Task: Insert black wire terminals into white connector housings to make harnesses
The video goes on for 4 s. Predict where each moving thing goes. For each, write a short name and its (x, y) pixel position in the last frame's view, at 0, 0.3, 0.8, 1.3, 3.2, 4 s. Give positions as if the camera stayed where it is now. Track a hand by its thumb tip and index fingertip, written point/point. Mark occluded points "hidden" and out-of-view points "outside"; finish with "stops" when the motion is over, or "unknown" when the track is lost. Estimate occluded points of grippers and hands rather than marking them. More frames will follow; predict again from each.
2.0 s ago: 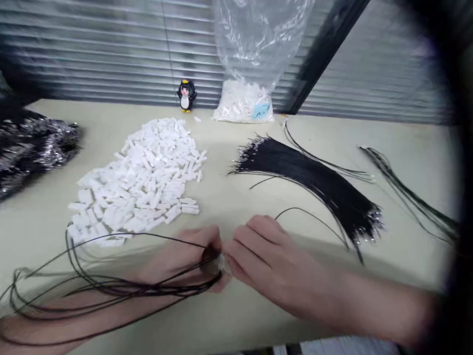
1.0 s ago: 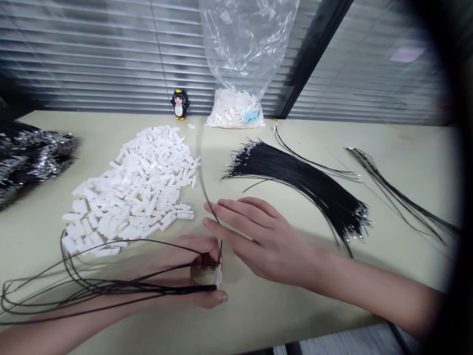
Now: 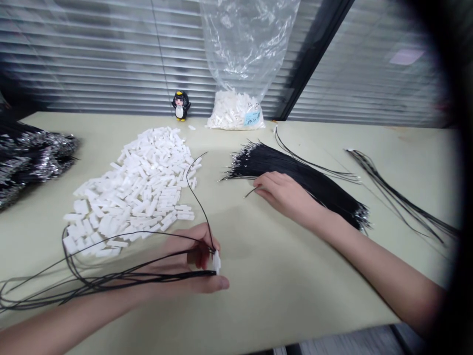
white connector with black wire bunch: (217, 262) (217, 264) (217, 264) (218, 268) (218, 275) (217, 260)
single black wire: (303, 202) (302, 200) (311, 207) (296, 279) (309, 266) (209, 180)
right hand: (260, 191)/(257, 189) (260, 190)/(256, 187) (270, 177)/(266, 174) (244, 236)/(243, 236) (273, 243)/(258, 248) (231, 163)/(220, 153)

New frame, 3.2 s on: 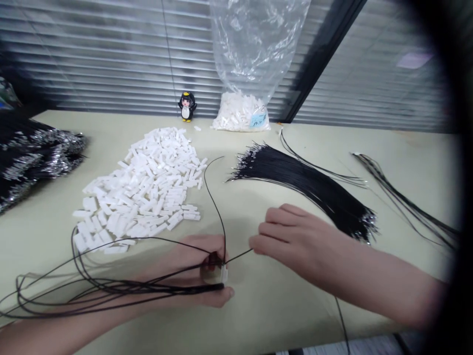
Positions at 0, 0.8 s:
white connector with black wire bunch: (225, 276) (225, 261)
single black wire: (213, 201) (203, 195)
single black wire: (318, 271) (217, 182)
right hand: (281, 246)/(265, 251) (238, 164)/(227, 154)

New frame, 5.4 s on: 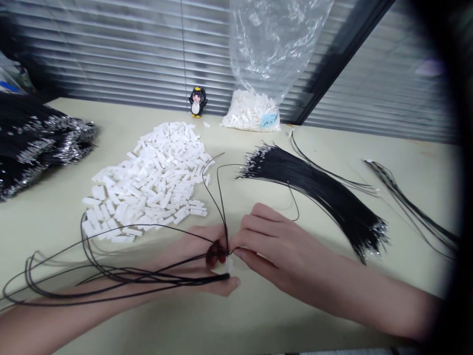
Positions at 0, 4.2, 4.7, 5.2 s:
thin black wire harness with small white plug: (327, 172) (320, 171) (345, 135) (428, 16)
right hand: (249, 248)/(243, 260) (336, 174)/(336, 172) unknown

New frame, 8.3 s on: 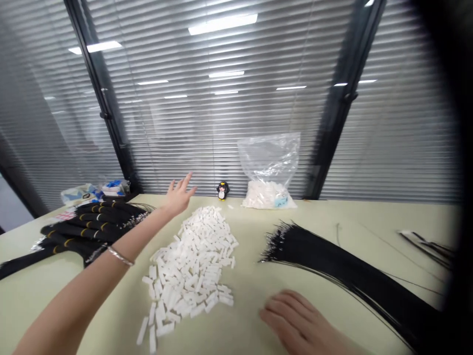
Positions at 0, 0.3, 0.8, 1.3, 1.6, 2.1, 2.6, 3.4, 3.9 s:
white connector housing: hidden hidden hidden hidden (247, 258) (253, 321) (260, 350) outside (254, 336)
single black wire: hidden hidden hidden hidden (355, 292) (356, 332) (340, 317) (337, 318) (336, 320)
left hand: (190, 198)/(197, 187) (246, 215)/(253, 204) (251, 253)/(247, 246) (240, 264)/(234, 260) (249, 260)/(245, 261) (252, 322)/(254, 316) (258, 344)/(260, 337) (261, 350)/(258, 340) (256, 339)/(250, 331)

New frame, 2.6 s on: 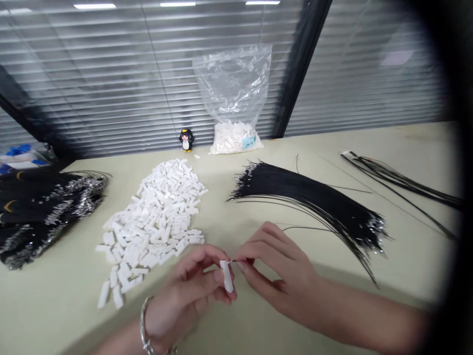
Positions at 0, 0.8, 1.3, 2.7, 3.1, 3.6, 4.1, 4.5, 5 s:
white connector housing: (227, 276) (228, 281) (222, 265) (227, 277) (224, 269) (223, 266) (222, 264) (221, 267) (222, 271)
single black wire: (299, 227) (296, 228) (296, 230) (292, 241) (274, 256) (275, 255) (279, 260) (286, 257) (284, 244)
single black wire: hidden hidden hidden hidden hidden hidden (313, 218) (310, 257) (305, 246)
left hand: (225, 271)/(227, 265) (228, 276)/(225, 269) (223, 268)/(217, 263) (216, 288)/(227, 287) (222, 266)/(220, 267) (223, 261)/(221, 263) (221, 260)/(219, 254) (221, 262)/(218, 257) (222, 266)/(220, 263)
right hand: (244, 263)/(241, 268) (246, 272)/(241, 269) (247, 271)/(243, 269) (239, 279)/(243, 292) (243, 220)/(237, 218) (247, 205)/(246, 205) (257, 208)/(252, 204) (241, 283)/(234, 282) (245, 267)/(240, 271)

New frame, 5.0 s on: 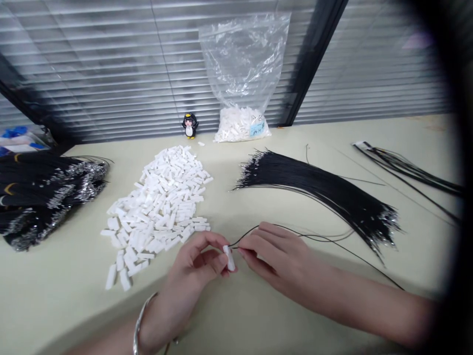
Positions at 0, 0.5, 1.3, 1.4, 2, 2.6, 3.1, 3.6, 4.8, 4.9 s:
single black wire: (296, 234) (301, 239) (300, 236) (302, 236) (283, 233) (284, 233) (292, 232) (291, 229) (305, 246) (311, 244)
single black wire: (318, 237) (319, 236) (315, 235) (312, 235) (303, 243) (304, 243) (308, 237) (314, 236) hidden hidden
single black wire: hidden hidden hidden hidden hidden (320, 202) (334, 246) (308, 231) (301, 223) (301, 222)
left hand: (230, 254)/(228, 250) (232, 255)/(227, 252) (235, 257)/(231, 254) (235, 258)/(231, 255) (236, 256)/(231, 253) (236, 254)/(232, 251) (230, 252)/(227, 247) (227, 252)/(224, 247) (234, 264)/(228, 262) (231, 259)/(228, 254)
right hand: (253, 255)/(248, 259) (254, 259)/(248, 260) (245, 260)/(245, 257) (246, 237)/(253, 240) (249, 186)/(245, 187) (262, 181)/(254, 178) (257, 263)/(240, 261) (249, 254)/(246, 255) (245, 258)/(246, 267) (249, 251)/(249, 260)

